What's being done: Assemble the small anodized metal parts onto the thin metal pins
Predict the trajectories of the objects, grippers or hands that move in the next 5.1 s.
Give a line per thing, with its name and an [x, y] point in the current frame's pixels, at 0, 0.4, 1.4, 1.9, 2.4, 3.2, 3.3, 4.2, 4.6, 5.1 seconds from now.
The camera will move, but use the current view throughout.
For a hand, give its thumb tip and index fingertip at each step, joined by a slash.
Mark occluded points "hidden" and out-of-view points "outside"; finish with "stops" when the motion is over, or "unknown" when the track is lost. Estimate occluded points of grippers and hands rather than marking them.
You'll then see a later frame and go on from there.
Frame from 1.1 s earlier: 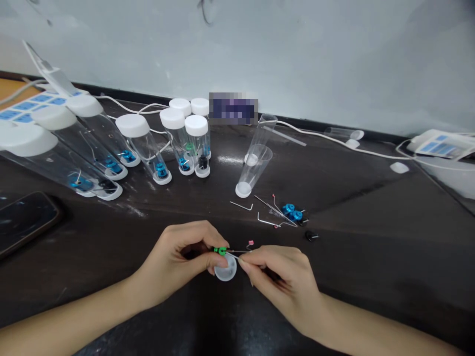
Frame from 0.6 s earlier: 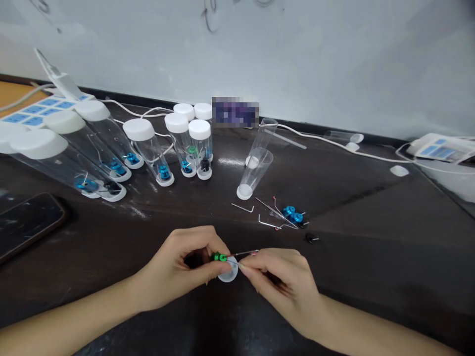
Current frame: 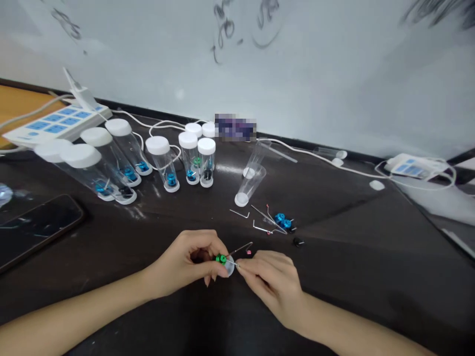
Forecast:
green anodized part with thin wire pin: [221, 259] [219, 259] [219, 252] [218, 256] [212, 244] [214, 247] [214, 250] [212, 245] [214, 246] [213, 241]
silver hex key: [235, 263] [235, 267] [234, 258] [235, 260] [234, 248] [235, 253] [234, 254] [233, 248] [238, 251] [237, 245]
left hand: [229, 273]/[228, 268] [227, 268]/[232, 269] [230, 263]/[227, 259] [225, 264]/[231, 264] [224, 250]/[224, 253] [223, 253]/[225, 256] [223, 254]/[225, 257] [223, 249]/[224, 252] [224, 250]/[226, 256] [223, 242]/[222, 249]
right hand: [245, 273]/[236, 271] [242, 272]/[238, 281] [247, 265]/[233, 260] [242, 263]/[235, 269] [242, 266]/[238, 253] [245, 257]/[238, 256] [246, 257]/[237, 257] [249, 259]/[236, 251] [253, 254]/[241, 247] [279, 145]/[266, 135]

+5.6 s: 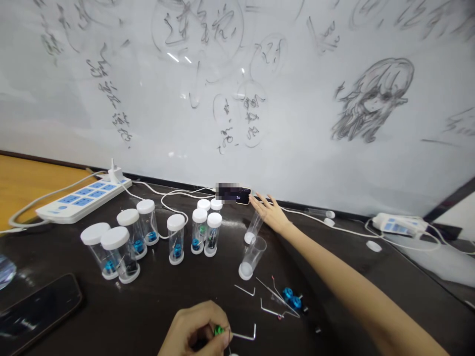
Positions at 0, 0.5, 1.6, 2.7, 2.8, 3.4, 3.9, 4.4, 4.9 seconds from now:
green anodized part with thin wire pin: [219, 331] [219, 325] [228, 348] [227, 350] [227, 351] [226, 342] [226, 337] [229, 350] [227, 341]
silver hex key: [246, 337] [243, 331] [248, 354] outside outside [247, 355] [245, 343] outside [247, 351]
left hand: [232, 335]/[228, 345] [231, 328]/[228, 341] outside outside outside [241, 353]/outside [240, 346]/outside outside [241, 348]/outside
right hand: [263, 210]/[250, 200] [294, 230]/[287, 214] outside outside/[252, 346] outside/[252, 353] outside outside/[247, 340] outside/[249, 352] outside/[249, 354]

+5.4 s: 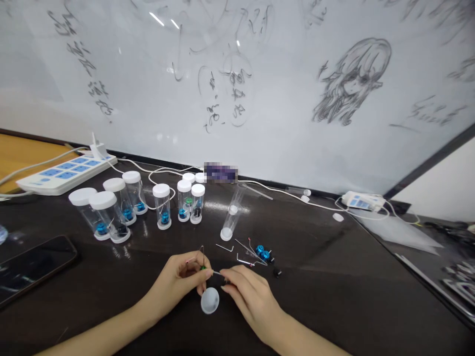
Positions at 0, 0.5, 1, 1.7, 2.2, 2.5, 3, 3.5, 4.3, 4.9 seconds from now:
green anodized part with thin wire pin: [204, 268] [205, 268] [214, 265] [212, 251] [211, 254] [211, 252] [211, 250] [216, 253] [215, 254] [201, 236]
silver hex key: [218, 273] [216, 272] [227, 275] [230, 261] [226, 260] [225, 256] [224, 250] [227, 257] [226, 260] [222, 258]
left hand: [214, 271]/[211, 277] [215, 271]/[213, 274] [222, 273]/[219, 269] [220, 256]/[219, 252] [221, 255]/[222, 255] [220, 254]/[222, 252] [214, 244]/[218, 243] [223, 260]/[226, 252] [220, 263]/[220, 256] [205, 236]/[208, 231]
right hand: [229, 289]/[221, 275] [230, 290]/[218, 272] [232, 269]/[221, 267] [238, 266]/[233, 259] [237, 268]/[224, 265] [237, 263]/[225, 257] [233, 249]/[225, 245] [234, 254]/[226, 252] [230, 260]/[223, 263] [230, 258]/[228, 254]

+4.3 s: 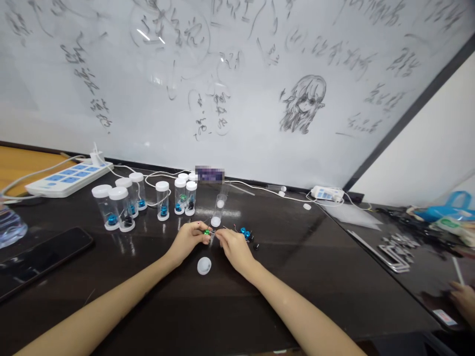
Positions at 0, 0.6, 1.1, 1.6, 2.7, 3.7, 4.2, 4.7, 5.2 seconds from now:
green anodized part with thin wire pin: [207, 232] [196, 220] [200, 219] [204, 225] [205, 224] [202, 223] [203, 225] [204, 226] [202, 222]
small black threaded knob: hidden hidden [250, 230] [234, 224] [210, 228] [209, 228] [210, 226] stops
left hand: [211, 239]/[211, 234] [198, 219]/[201, 217] [203, 222]/[203, 217] [209, 230]/[209, 224] [205, 225]/[206, 222] [205, 227]/[204, 222] [206, 228]/[205, 222] [208, 230]/[206, 224] [206, 225]/[203, 220]
right hand: [219, 236]/[214, 239] [219, 235]/[217, 232] [250, 232]/[247, 231] [238, 219]/[237, 221] [212, 230]/[210, 229] [211, 231]/[208, 228] [210, 231]/[209, 228] [215, 225]/[213, 223] [209, 230]/[211, 223]

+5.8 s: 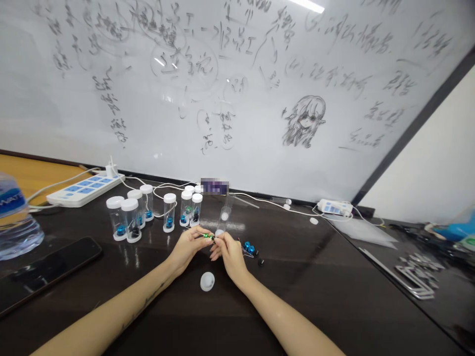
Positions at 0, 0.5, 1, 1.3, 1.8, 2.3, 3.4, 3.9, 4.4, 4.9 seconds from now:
right hand: [217, 238]/[214, 244] [221, 237]/[213, 236] [222, 237]/[214, 233] [221, 237]/[214, 233] [221, 236]/[214, 234] stops

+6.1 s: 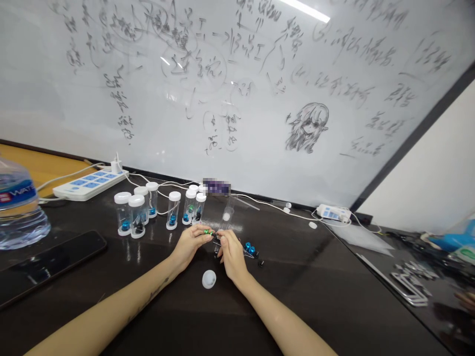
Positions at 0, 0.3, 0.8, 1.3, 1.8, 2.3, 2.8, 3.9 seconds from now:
right hand: [223, 237]/[215, 235] [224, 237]/[216, 236] [223, 237]/[215, 240] [224, 237]/[217, 231] [225, 236]/[217, 233] [222, 236]/[217, 243] [222, 237]/[226, 232] [219, 240]/[229, 238]

